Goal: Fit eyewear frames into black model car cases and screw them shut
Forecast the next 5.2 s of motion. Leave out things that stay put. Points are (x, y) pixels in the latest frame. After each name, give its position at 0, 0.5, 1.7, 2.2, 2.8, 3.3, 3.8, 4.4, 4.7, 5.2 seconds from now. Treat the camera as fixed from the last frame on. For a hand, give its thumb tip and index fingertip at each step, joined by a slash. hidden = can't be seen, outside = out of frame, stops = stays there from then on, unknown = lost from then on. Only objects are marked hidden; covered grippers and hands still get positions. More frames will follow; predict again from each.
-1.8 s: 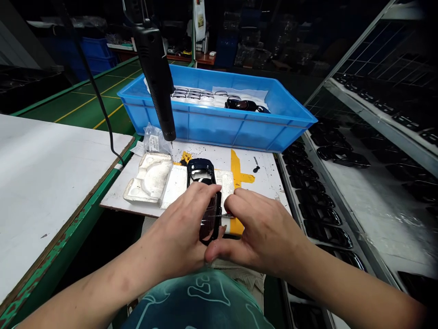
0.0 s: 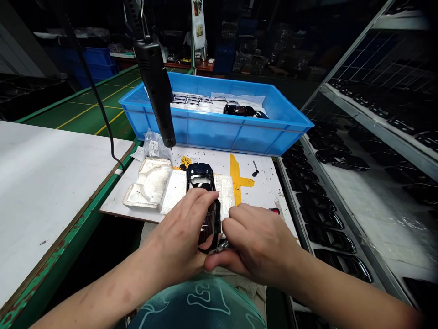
black eyewear-like frame with clear pane: (209, 226) (211, 225) (211, 230) (206, 233) (205, 240) (205, 239) (209, 240) (211, 231) (211, 223) (212, 223)
red utility knife: (229, 242) (258, 214) (238, 213) (233, 216) (237, 220) (225, 258) (234, 245) (234, 242) (248, 220) (253, 213)
left hand: (210, 236)/(222, 195) (215, 226)/(219, 189) (212, 240)/(219, 197) (210, 245)/(216, 201) (215, 253)/(216, 208) (219, 257)/(215, 207) (221, 261)/(219, 209) (218, 250)/(220, 203) (221, 237)/(215, 193) (217, 232)/(216, 194)
right hand: (205, 264)/(234, 237) (221, 239)/(239, 233) (220, 241)/(236, 222) (215, 249)/(234, 225) (209, 273)/(233, 231) (207, 278)/(230, 242) (212, 289)/(239, 241) (218, 260)/(241, 240) (217, 233)/(227, 226) (232, 204)/(235, 215)

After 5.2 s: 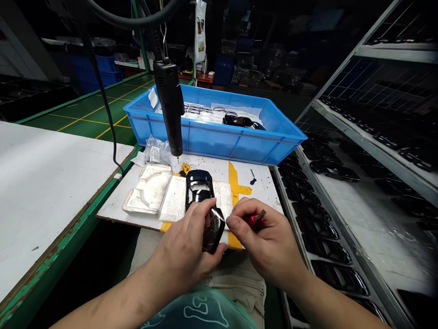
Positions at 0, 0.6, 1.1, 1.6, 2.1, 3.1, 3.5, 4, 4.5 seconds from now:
black model car body: (200, 190) (200, 190) (200, 190) (200, 190) (200, 190) (200, 190) (210, 203) (256, 196) (234, 176)
black eyewear-like frame with clear pane: (213, 230) (203, 224) (206, 234) (205, 236) (202, 226) (241, 217) (258, 224) (243, 210) (229, 197)
red utility knife: (255, 220) (252, 199) (260, 202) stops
left hand: (218, 240)/(217, 201) (228, 246)/(214, 202) (179, 209)/(242, 246) (180, 210)/(225, 255) (207, 224)/(208, 237) (191, 183)/(195, 189) (228, 190)/(218, 182) (276, 162)/(253, 152) (231, 206)/(203, 172)
right hand: (234, 212)/(236, 222) (243, 199)/(249, 192) (246, 199)/(237, 191) (212, 215)/(215, 231) (208, 209)/(206, 212) (249, 214)/(259, 204) (268, 220)/(272, 214) (262, 205)/(257, 205) (248, 181)/(250, 182)

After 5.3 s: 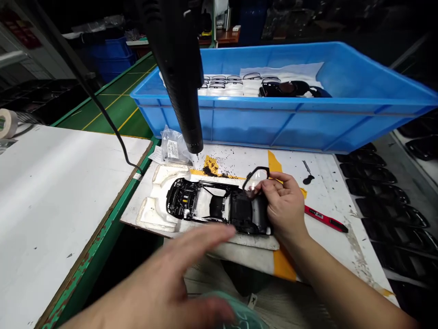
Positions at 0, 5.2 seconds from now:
black model car body: (216, 205) (205, 196)
left hand: (225, 297)/(228, 228) (201, 214)/(209, 216)
right hand: (260, 180)/(267, 176) (215, 163)/(213, 167)

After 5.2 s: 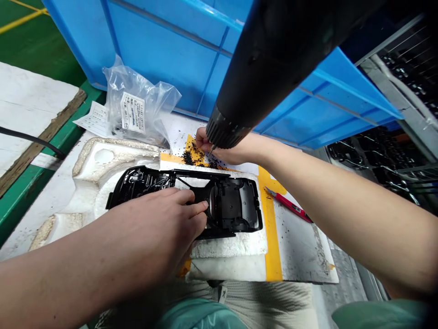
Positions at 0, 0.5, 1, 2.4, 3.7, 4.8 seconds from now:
left hand: (192, 231)/(203, 231) (196, 237)/(201, 228) (202, 236)/(206, 228) (200, 236)/(207, 226) (199, 237)/(194, 238) (199, 237)/(194, 237)
right hand: (206, 147)/(204, 153) (198, 145)/(197, 145) (167, 168)/(169, 168) (216, 146)/(228, 147) unknown

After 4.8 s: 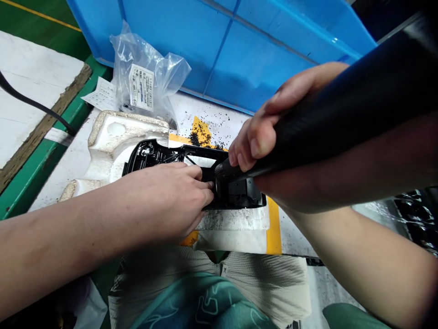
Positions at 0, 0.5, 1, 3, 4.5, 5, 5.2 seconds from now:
left hand: (207, 210)/(202, 211) (208, 212)/(203, 212) (206, 217)/(218, 198) (209, 217)/(216, 152) (203, 217)/(210, 159) (211, 220)/(225, 150) (214, 217)/(235, 153)

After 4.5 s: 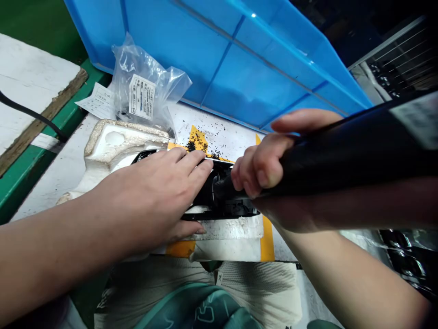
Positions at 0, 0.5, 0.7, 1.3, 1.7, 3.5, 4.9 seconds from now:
black model car body: (204, 190) (204, 190) (204, 190) (279, 235) (327, 260) outside outside
left hand: (201, 227)/(208, 168) (209, 229)/(224, 160) (212, 227)/(234, 164) unknown

